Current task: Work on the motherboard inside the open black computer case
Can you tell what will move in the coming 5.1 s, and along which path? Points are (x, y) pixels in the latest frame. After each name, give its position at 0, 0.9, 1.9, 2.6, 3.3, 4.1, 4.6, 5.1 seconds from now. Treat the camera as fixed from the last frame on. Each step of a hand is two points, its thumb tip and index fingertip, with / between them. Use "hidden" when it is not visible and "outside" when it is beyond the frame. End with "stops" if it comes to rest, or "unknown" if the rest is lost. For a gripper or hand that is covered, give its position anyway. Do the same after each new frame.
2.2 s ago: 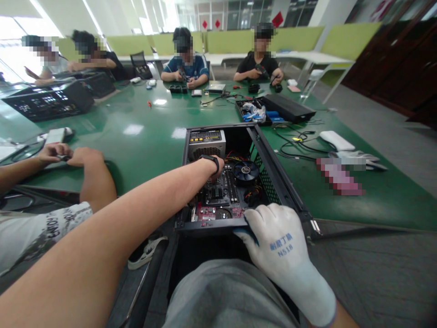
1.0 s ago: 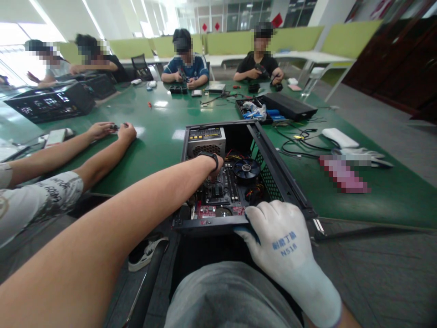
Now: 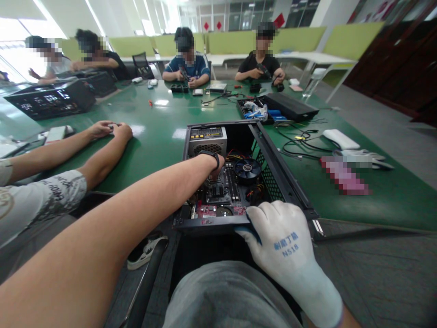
open black computer case: (236, 178) (236, 178) (236, 177) (236, 177) (236, 177) (235, 177) (235, 175) (224, 128)
left hand: (211, 182)/(215, 173) (210, 182)/(214, 174) (219, 184)/(215, 174) (212, 181)/(214, 175) (210, 181)/(214, 176) (214, 184)/(215, 177) (232, 154)/(224, 155) (208, 111)/(203, 129)
right hand: (243, 226)/(251, 218) (244, 226)/(251, 217) (244, 226)/(251, 218) (243, 225)/(250, 218) (244, 225)/(251, 218) (243, 226)/(251, 218) (241, 218)/(251, 213) (224, 140)/(233, 133)

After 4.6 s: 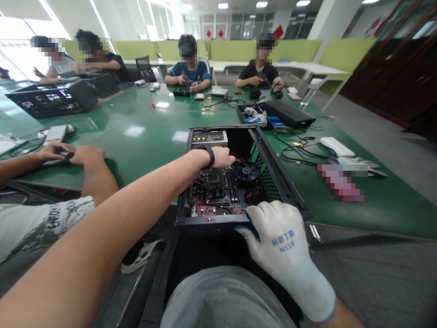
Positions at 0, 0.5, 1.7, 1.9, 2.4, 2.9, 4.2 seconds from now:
open black computer case: (236, 179) (225, 133) (226, 152) (230, 167) (238, 183) stops
left hand: (233, 158)/(225, 159) (211, 117)/(205, 133) (213, 150)/(213, 140) (216, 162)/(213, 153) (216, 181)/(220, 175) (210, 187)/(213, 177) (209, 186)/(214, 177)
right hand: (242, 222)/(251, 217) (225, 144)/(234, 138) (230, 174)/(238, 167) (235, 200)/(244, 192) (243, 235)/(249, 228) stops

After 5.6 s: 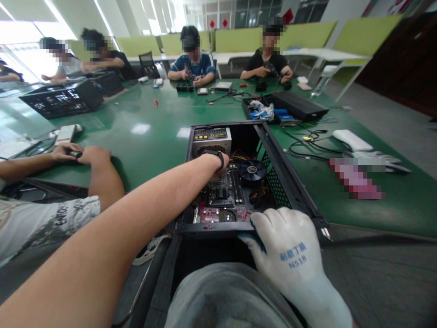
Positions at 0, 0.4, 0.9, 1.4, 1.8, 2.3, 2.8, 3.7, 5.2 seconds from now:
open black computer case: (241, 180) (241, 181) (241, 180) (241, 182) (237, 175) (223, 128) (218, 113) (233, 167) (242, 182)
left hand: (216, 178)/(219, 171) (218, 185)/(220, 175) (217, 186)/(217, 178) (225, 180)/(221, 177) (242, 134)/(231, 142) (208, 126)/(195, 140) (205, 146)/(193, 155) (220, 160)/(221, 151) (216, 188)/(220, 174)
right hand: (249, 233)/(255, 225) (248, 232)/(255, 225) (249, 233)/(255, 225) (248, 231)/(255, 225) (243, 215)/(252, 209) (223, 139)/(232, 132) (222, 121)/(227, 114) (237, 201)/(245, 194) (247, 233)/(254, 226)

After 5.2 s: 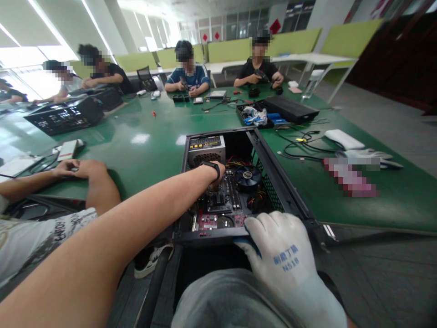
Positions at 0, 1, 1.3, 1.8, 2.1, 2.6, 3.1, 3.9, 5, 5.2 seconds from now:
open black computer case: (236, 187) (235, 186) (235, 185) (235, 186) (235, 186) (235, 186) (235, 187) (235, 186) (222, 141) (214, 127)
left hand: (214, 194)/(217, 180) (211, 190)/(215, 181) (212, 190)/(215, 181) (212, 190)/(215, 181) (212, 189)/(215, 180) (212, 190)/(215, 181) (212, 190)/(215, 180) (213, 192)/(214, 183) (202, 134)/(196, 149) (200, 150)/(192, 163)
right hand: (243, 237)/(250, 230) (243, 238)/(249, 230) (244, 237)/(249, 229) (245, 238)/(249, 230) (245, 238)/(249, 228) (244, 238)/(249, 228) (244, 238)/(249, 228) (245, 237)/(249, 228) (223, 152)/(231, 145) (219, 136)/(225, 129)

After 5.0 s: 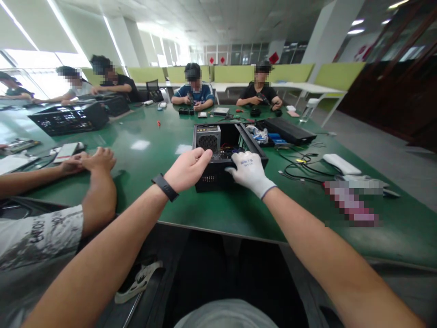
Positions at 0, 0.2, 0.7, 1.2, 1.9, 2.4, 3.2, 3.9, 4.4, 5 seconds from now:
open black computer case: (227, 158) (219, 143) (218, 138) (225, 156) (240, 203) stops
left hand: (211, 152)/(203, 166) (207, 167)/(198, 179) (206, 181)/(198, 192) (204, 164)/(207, 166) (224, 193)/(223, 187) (215, 206)/(218, 195) (218, 210)/(218, 196) (219, 209)/(219, 195) (217, 209)/(218, 195) (214, 208)/(217, 194)
right hand: (227, 168)/(235, 162) (223, 152)/(229, 146) (222, 145)/(227, 139) (223, 169)/(231, 163) (248, 256)/(254, 246) (252, 266)/(258, 259) stops

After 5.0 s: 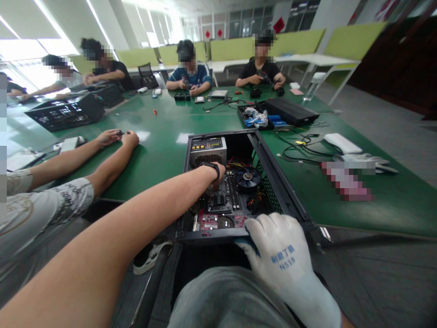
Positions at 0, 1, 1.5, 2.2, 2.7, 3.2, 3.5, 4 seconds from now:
open black computer case: (236, 187) (236, 187) (237, 189) (235, 192) (222, 153) (214, 128) (213, 127) (223, 149)
left hand: (213, 191)/(216, 179) (214, 193)/(216, 182) (221, 192)/(218, 184) (237, 161)/(228, 167) (211, 123)/(208, 139) (201, 130)/(197, 145) (197, 133)/(193, 146) (205, 143)/(206, 134)
right hand: (244, 240)/(249, 231) (244, 240)/(249, 230) (242, 239)/(250, 230) (241, 235)/(250, 228) (224, 166)/(231, 158) (216, 135)/(222, 127) (215, 135)/(221, 128) (223, 167)/(231, 161)

